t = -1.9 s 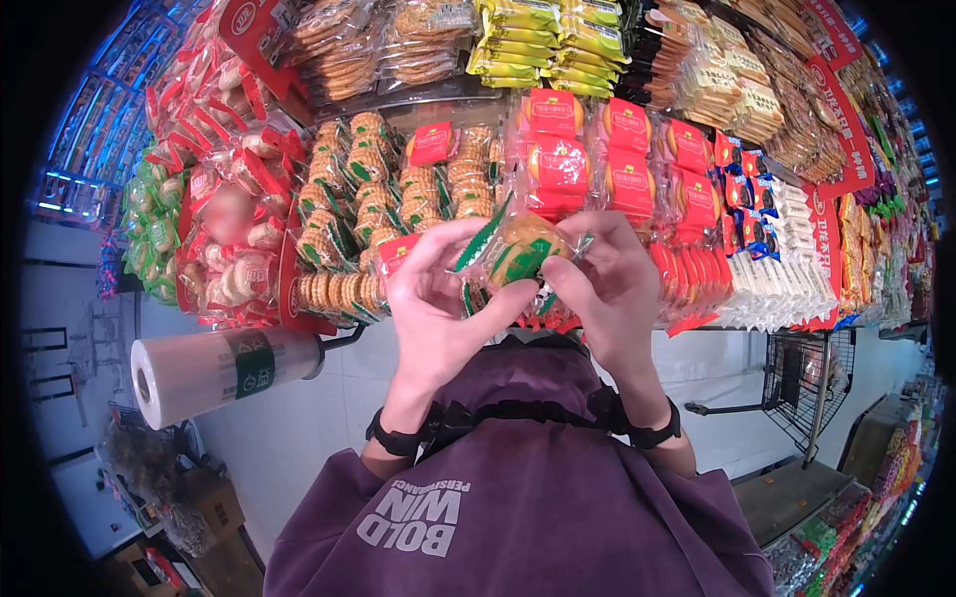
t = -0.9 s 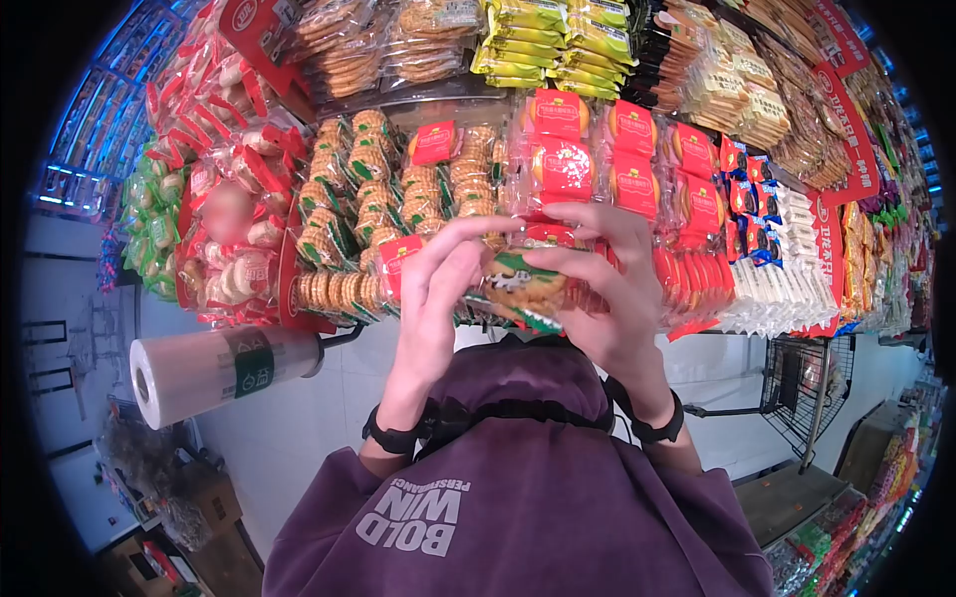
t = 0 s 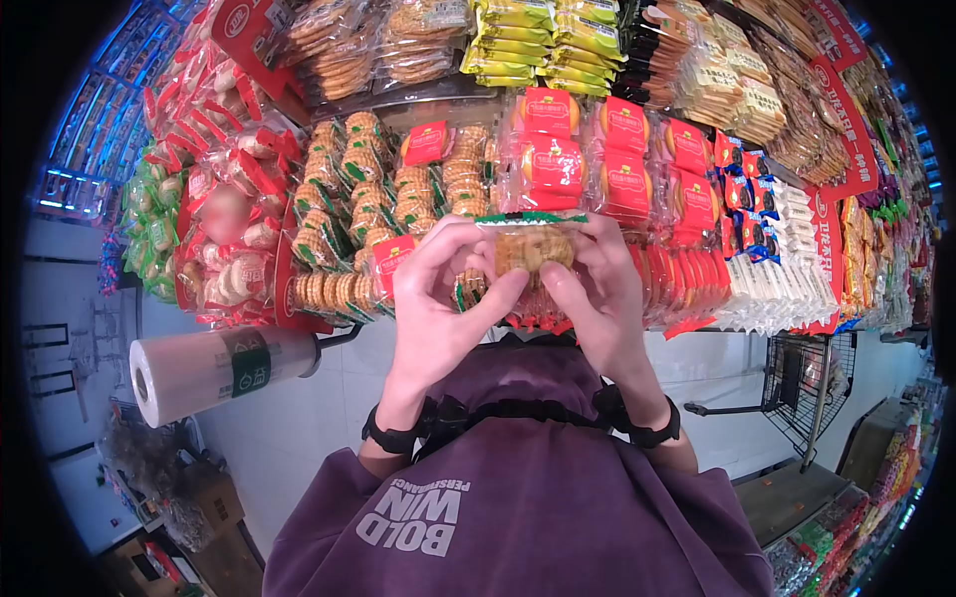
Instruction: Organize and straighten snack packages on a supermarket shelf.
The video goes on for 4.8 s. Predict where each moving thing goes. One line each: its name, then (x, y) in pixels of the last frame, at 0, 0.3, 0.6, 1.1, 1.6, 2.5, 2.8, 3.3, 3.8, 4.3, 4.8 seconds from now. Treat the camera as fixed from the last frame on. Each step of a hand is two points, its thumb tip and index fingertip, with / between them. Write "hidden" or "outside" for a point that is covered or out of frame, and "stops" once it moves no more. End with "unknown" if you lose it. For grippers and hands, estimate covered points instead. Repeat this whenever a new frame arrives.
round biscuits in clear and green wrapper: (533, 248) (531, 264) (531, 266) (527, 257) (523, 270) (514, 261) (526, 262) (528, 255) (516, 236) (502, 240) (523, 252)
left hand: (518, 278)/(504, 241) (508, 288)/(511, 253) (503, 288)/(511, 280) (491, 269)/(502, 247) (513, 291)/(503, 253) (513, 283)/(498, 234) (524, 280)/(517, 226) (526, 271)/(516, 219) (509, 256)/(486, 204) (491, 260)/(488, 210) (505, 279)/(493, 220)
right hand: (543, 276)/(560, 221) (531, 286)/(545, 238) (539, 286)/(553, 246) (552, 260)/(538, 239) (542, 273)/(546, 233) (533, 259)/(520, 228) (530, 264)/(500, 240) (533, 253)/(506, 231) (531, 261)/(542, 234) (503, 292)/(541, 247) (523, 281)/(540, 218)

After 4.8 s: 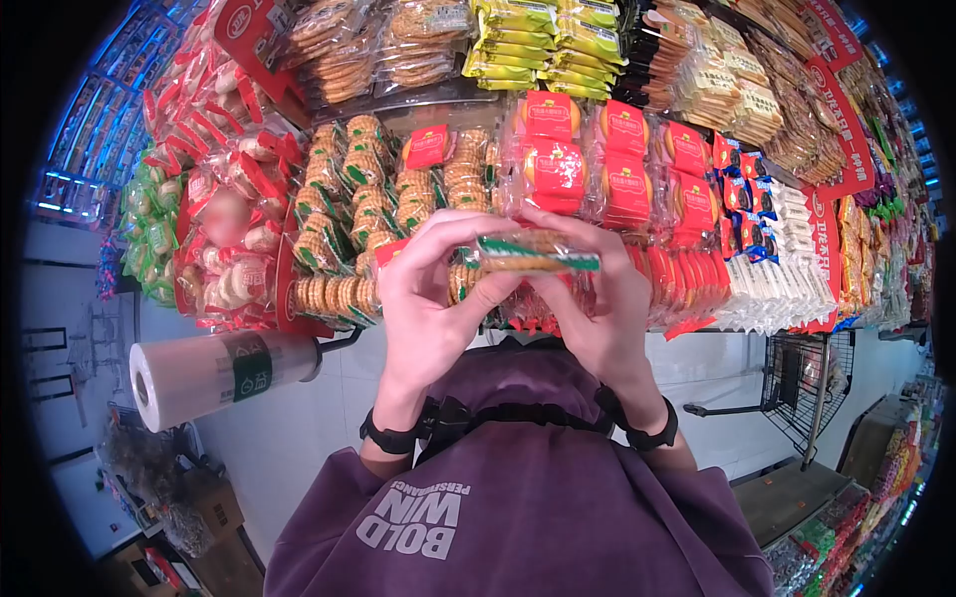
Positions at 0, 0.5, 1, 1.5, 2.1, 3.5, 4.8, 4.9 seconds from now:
round biscuits in clear and green wrapper: (529, 254) (533, 267) (537, 248) (507, 251) (526, 257) (344, 190) hidden hidden
red-label large biscuit packet: (387, 257) (387, 257) (387, 257) (387, 257) (387, 257) (387, 257) (398, 276) (398, 277)
left hand: (511, 281)/(499, 222) (484, 244)/(500, 202) (516, 274)/(506, 248) (506, 242)/(496, 212) (499, 283)/(514, 262) (391, 287)/(401, 275) (344, 268)/(349, 256) (344, 264)/(351, 252)
right hand: (529, 282)/(546, 220) (542, 282)/(543, 239) (529, 268)/(558, 239) (522, 274)/(515, 266) (558, 258)/(538, 216) (355, 195)/(349, 172) (430, 294)/(389, 239) (431, 297)/(388, 244)

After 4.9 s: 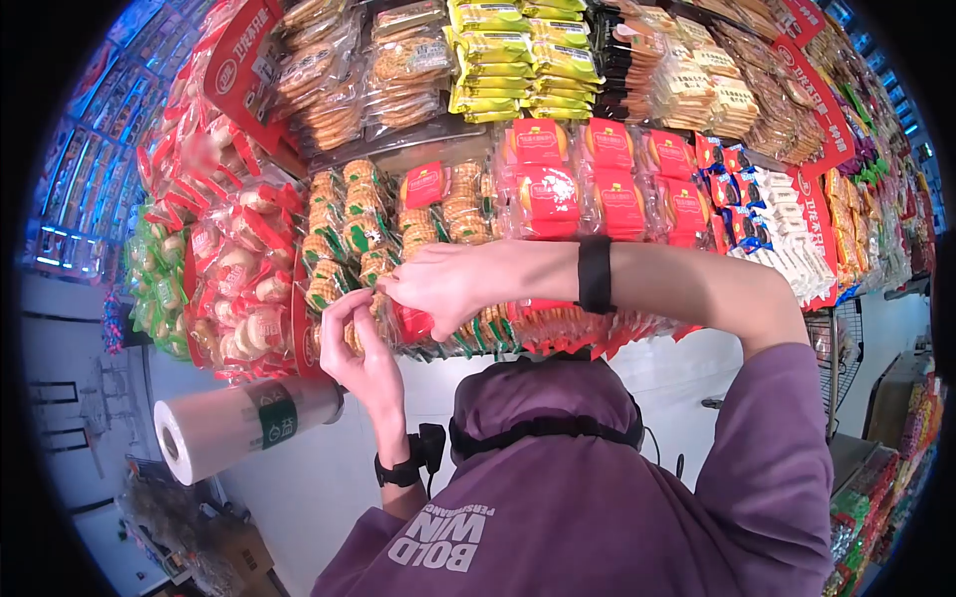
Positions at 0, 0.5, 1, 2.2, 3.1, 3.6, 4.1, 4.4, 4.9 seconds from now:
red-label large biscuit packet: (412, 315) (451, 209) (630, 280) (758, 272) (783, 257) (785, 266) (786, 250) (780, 244) (785, 265)
left hand: (359, 308)/(365, 296) (370, 286)/(401, 266) (601, 303)/(585, 270) (772, 275)/(771, 249) (774, 272)/(761, 251) (766, 280)/(748, 254) (759, 258)/(754, 242) (771, 263)/(758, 235) (776, 268)/(773, 249)
right hand: (446, 331)/(398, 284) (479, 241)/(444, 165) (641, 327)/(657, 261) (755, 279)/(757, 249) (792, 262)/(799, 239) (793, 280)/(809, 255) (792, 297)/(797, 290) (795, 271)/(809, 254) (783, 273)/(797, 253)

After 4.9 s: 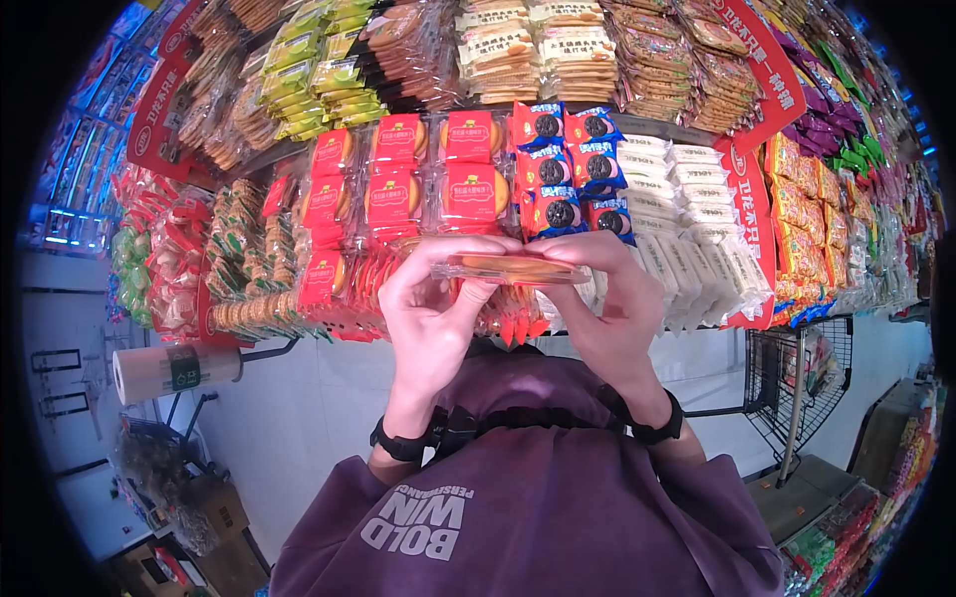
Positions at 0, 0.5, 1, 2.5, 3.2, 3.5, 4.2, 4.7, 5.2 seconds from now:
red-label large biscuit packet: (511, 269) (518, 278) (505, 264) (359, 273) (288, 292) (273, 302) (263, 306) (269, 300) (258, 289)
left hand: (499, 273)/(489, 245) (506, 316)/(498, 285) (491, 277)/(461, 234) (342, 293)/(328, 264) (281, 313)/(280, 284) (266, 323)/(260, 295) (253, 324)/(252, 299) (260, 322)/(254, 305) (255, 306)/(257, 283)
right hand: (545, 281)/(554, 250) (559, 282)/(554, 267) (506, 311)/(533, 247) (365, 286)/(373, 238) (290, 303)/(311, 245) (277, 311)/(295, 261) (279, 307)/(291, 281) (284, 304)/(297, 276) (266, 302)/(281, 279)

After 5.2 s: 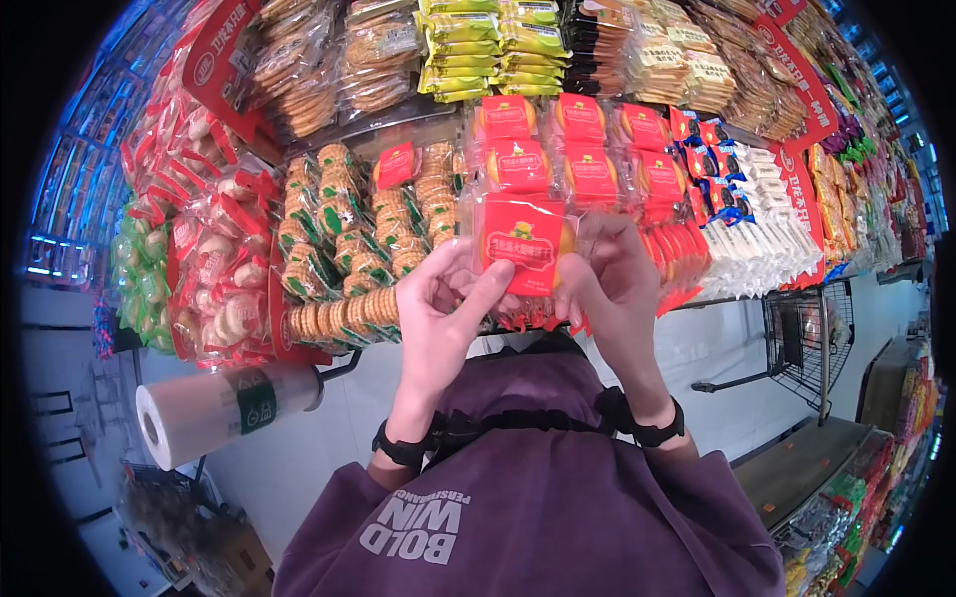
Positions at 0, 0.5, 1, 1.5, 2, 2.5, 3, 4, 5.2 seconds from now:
red-label large biscuit packet: (520, 246) (506, 247) (508, 236) (549, 240) (573, 225) (519, 244) (520, 246) (527, 249) (527, 249)
red-label large biscuit packet: (396, 166) (396, 166) (396, 166) (396, 166) (396, 166) (396, 166) (396, 166) (392, 168) (658, 238)
left hand: (511, 271)/(502, 242) (484, 276)/(480, 247) (481, 278)/(470, 222) (516, 264)/(504, 211) (456, 246)/(451, 223) (499, 270)/(479, 230) (406, 208)/(390, 166) (375, 171)/(372, 173) (637, 244)/(645, 224)
right hand: (558, 259)/(573, 231) (560, 271)/(570, 233) (555, 270)/(558, 232) (518, 295)/(513, 273) (603, 253)/(599, 220) (529, 275)/(526, 238) (559, 274)/(566, 239) (556, 288)/(561, 265) (656, 253)/(662, 222)

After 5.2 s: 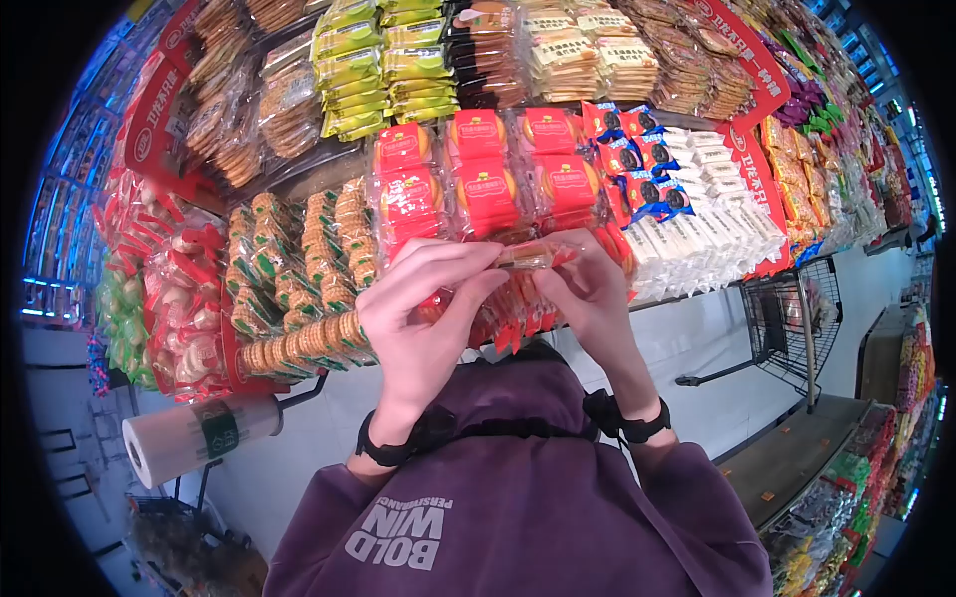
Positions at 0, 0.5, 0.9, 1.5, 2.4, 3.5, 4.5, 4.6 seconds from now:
red-label large biscuit packet: (526, 258) (659, 225) (701, 240) (752, 258) (742, 237) (642, 228) (472, 248) (493, 252)
left hand: (489, 270)/(487, 251) (604, 225)/(589, 199) (668, 249)/(680, 227) (701, 260)/(729, 250) (716, 238)/(725, 226) (646, 279)/(639, 250) (445, 281)/(453, 259) (440, 285)/(449, 251)
right hand: (536, 272)/(542, 237) (662, 253)/(665, 235) (705, 254)/(714, 232) (746, 269)/(758, 261) (729, 248)/(742, 228) (650, 255)/(664, 204) (497, 276)/(495, 225) (508, 276)/(515, 222)

